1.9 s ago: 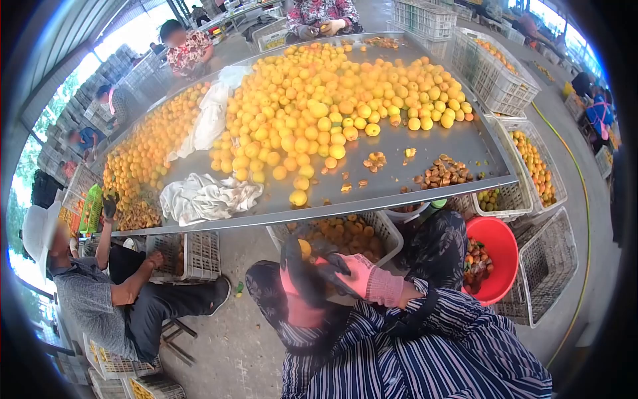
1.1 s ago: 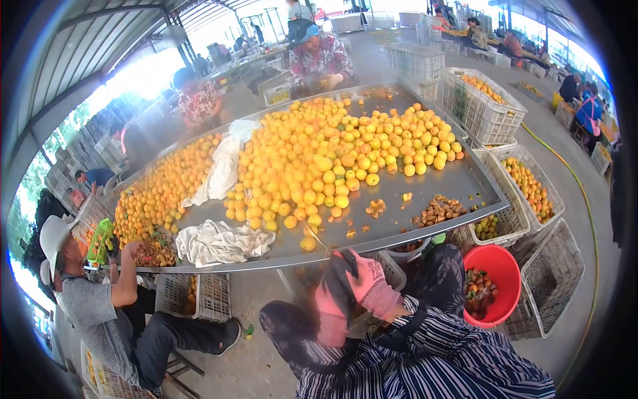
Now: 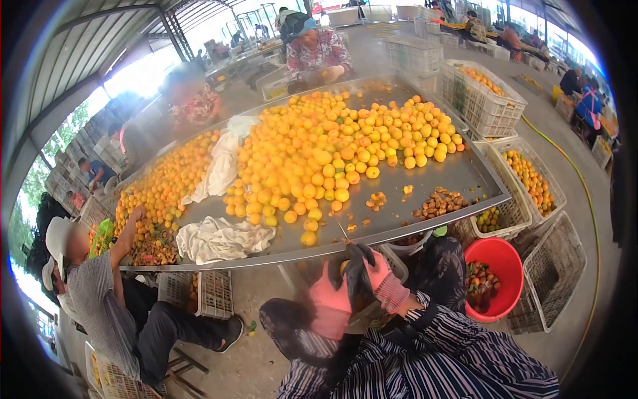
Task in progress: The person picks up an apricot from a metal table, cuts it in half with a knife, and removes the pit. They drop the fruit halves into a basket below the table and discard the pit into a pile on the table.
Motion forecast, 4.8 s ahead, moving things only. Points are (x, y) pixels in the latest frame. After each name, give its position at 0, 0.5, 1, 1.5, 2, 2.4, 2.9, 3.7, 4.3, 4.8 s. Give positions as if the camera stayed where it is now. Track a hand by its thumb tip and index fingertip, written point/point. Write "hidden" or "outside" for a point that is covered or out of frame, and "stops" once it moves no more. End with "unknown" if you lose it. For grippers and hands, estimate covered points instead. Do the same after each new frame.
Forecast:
curved knife with red handle: (350, 242) (354, 267) (357, 254) (355, 290) (353, 252) (380, 254) (385, 273) (389, 239) (392, 217) (381, 224)
apricot: (344, 267) (373, 286) (364, 281) (390, 308) (331, 292) (333, 293) (322, 295) (342, 238) (339, 251) hidden
apricot: (309, 238) (309, 238) (309, 238) (309, 238) (309, 238) (309, 238) (309, 238) (309, 238) (309, 238) (310, 225)
left hand: (348, 270)/(340, 257) (372, 302)/(364, 276) (368, 295)/(357, 269) (384, 321)/(381, 293) (316, 281)/(341, 283) (320, 285)/(338, 279) (309, 280)/(328, 282) (337, 221)/(353, 226) (339, 236)/(345, 243) (312, 230)/(295, 222)
right hand: (355, 257)/(349, 247) (378, 293)/(363, 282) (360, 276)/(356, 265) (375, 316)/(360, 299) (363, 263)/(361, 249) (357, 266)/(350, 263) (359, 292)/(348, 284) (365, 251)/(361, 236) (378, 220)/(378, 204) (369, 224)/(370, 212)

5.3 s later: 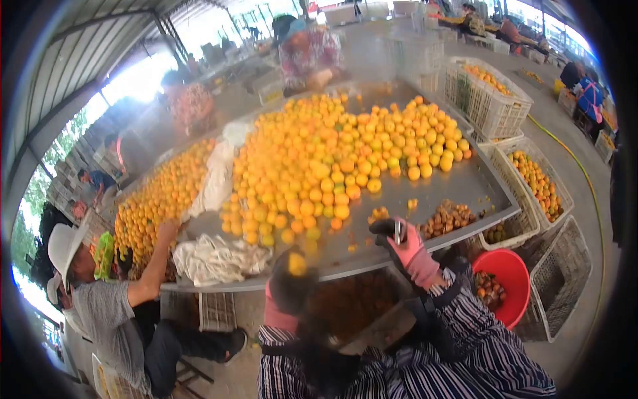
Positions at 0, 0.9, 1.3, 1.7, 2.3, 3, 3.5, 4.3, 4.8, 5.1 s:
curved knife with red handle: (398, 231) (337, 319) (338, 324) (358, 277) (337, 332) (332, 326) (335, 325) (339, 321) (333, 319) (332, 322)
apricot: (296, 264) (321, 319) (321, 323) (321, 320) (302, 322) (303, 316) (304, 315) (312, 310) stops
left hand: (296, 264)/(296, 249) (305, 321)/(323, 304) (305, 323)/(320, 307) (315, 322)/(321, 306) (283, 329)/(295, 301) (293, 319)/(304, 299) (289, 315)/(308, 296) (304, 312)/(319, 300) (289, 310)/(321, 292) (289, 309)/(312, 294)
right hand: (382, 239)/(383, 223) (353, 334)/(345, 319) (354, 339)/(345, 323) (369, 297)/(375, 280) (356, 346)/(343, 326) (349, 342)/(339, 328) (348, 340)/(346, 318) (348, 335)/(352, 323) (346, 335)/(343, 310) (342, 338)/(344, 319)

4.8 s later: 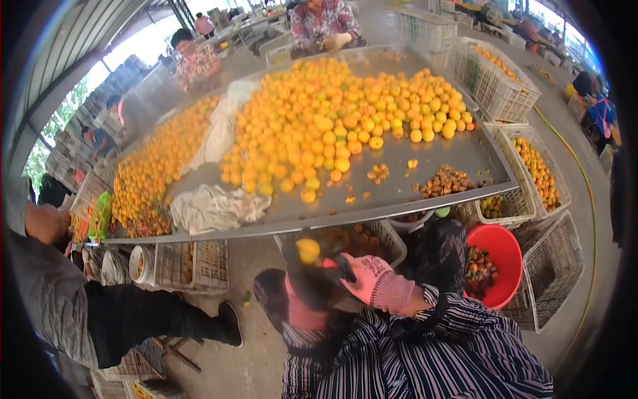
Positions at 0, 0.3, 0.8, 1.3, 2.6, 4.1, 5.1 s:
curved knife with red handle: (328, 262) (326, 267) (327, 265) (332, 215) (343, 216) (373, 254) (393, 253)
apricot: (308, 250) (306, 253) (310, 250) hidden (310, 262) (317, 274) (324, 277)
left hand: (283, 246)/(318, 230) (284, 245)/(308, 233) (294, 245)/(314, 234) (330, 239)/(334, 228) (322, 260)/(305, 236) (317, 261)/(319, 259) (317, 261)/(331, 256)
right hand: (340, 280)/(339, 253) (335, 285)/(339, 265) (334, 279)/(325, 275) (338, 243)/(350, 214) (355, 230)/(357, 212) (347, 273)/(336, 264) (366, 272)/(356, 263)

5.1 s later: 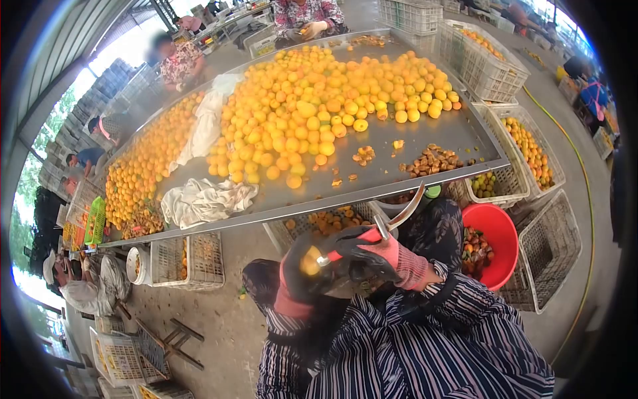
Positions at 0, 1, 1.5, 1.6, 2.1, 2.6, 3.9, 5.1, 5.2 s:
curved knife with red handle: (378, 231) (376, 241) (371, 244) (371, 246) (369, 249) (365, 250) (386, 231) (400, 196) (396, 197)
apricot: (311, 261) (318, 252) (315, 249) (315, 251) (316, 264) (321, 267) (337, 255) (338, 209) (340, 206)
left hand: (302, 245)/(316, 239) (312, 233)/(334, 230) (314, 231)/(342, 229) (299, 236)/(323, 229) (328, 261)/(313, 233) (329, 264)/(326, 247) (349, 246)/(350, 234) (347, 212)/(341, 175) (359, 205)/(354, 173)
right hand: (351, 252)/(340, 244) (350, 257)/(335, 239) (347, 257)/(337, 230) (343, 261)/(333, 234) (341, 268)/(327, 250) (341, 269)/(331, 252) (366, 246)/(354, 237) (377, 213)/(369, 190) (372, 216)/(363, 192)

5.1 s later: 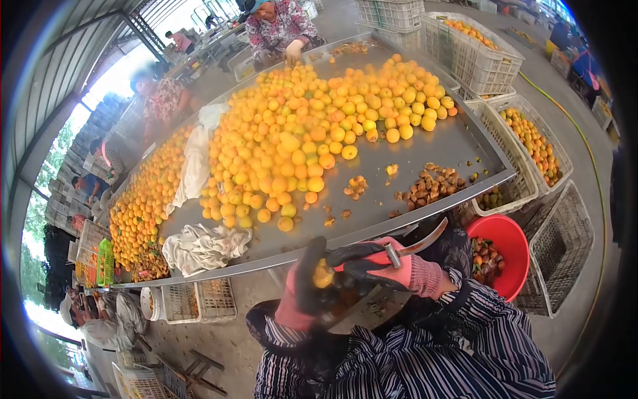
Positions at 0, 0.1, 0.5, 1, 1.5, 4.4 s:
curved knife with red handle: (388, 256) (384, 256) (347, 281) (347, 309) (385, 261) (381, 228)
apricot: (322, 274) (322, 275) (322, 264) (323, 253) (318, 273) (328, 240)
left hand: (333, 274)/(321, 239) (343, 269)/(334, 238) (318, 244)/(323, 241) (325, 251)/(332, 241) (306, 264)/(320, 254) (316, 214)/(331, 215)
right hand: (362, 278)/(353, 253) (358, 280)/(347, 254) (343, 293)/(325, 260) (338, 295)/(317, 265) (356, 275)/(345, 264) (357, 232)/(358, 215)

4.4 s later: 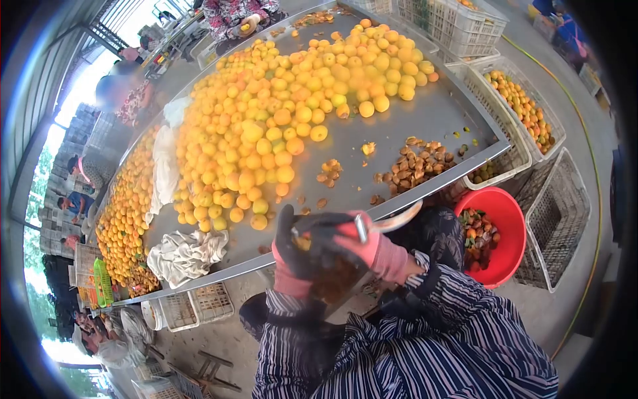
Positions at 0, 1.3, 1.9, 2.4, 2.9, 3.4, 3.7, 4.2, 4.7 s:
curved knife with red handle: (358, 229) (354, 196) (342, 200) (358, 204) (294, 303) (275, 323) (274, 335) (289, 319) (287, 332)
apricot: (302, 241) (303, 262) hidden hidden hidden hidden hidden hidden hidden
apricot: (259, 221) (259, 221) (243, 244) (222, 275) (243, 311) (258, 321) (256, 329) (267, 321) (246, 328)
left hand: (284, 215)/(302, 213) (291, 241)/(310, 247) (269, 220)/(245, 215) (213, 285)/(226, 252) (238, 324)/(234, 287) (263, 336)/(249, 307) (254, 339)/(252, 305) (263, 329)/(263, 299) (233, 334)/(233, 304)
right hand: (329, 238)/(329, 216) (340, 197)/(344, 176) (338, 210)/(341, 186) (341, 207)/(331, 186) (314, 331)/(300, 293) (291, 343)/(278, 323) (290, 351)/(272, 333) (305, 337)/(292, 318) (308, 347)/(293, 331)

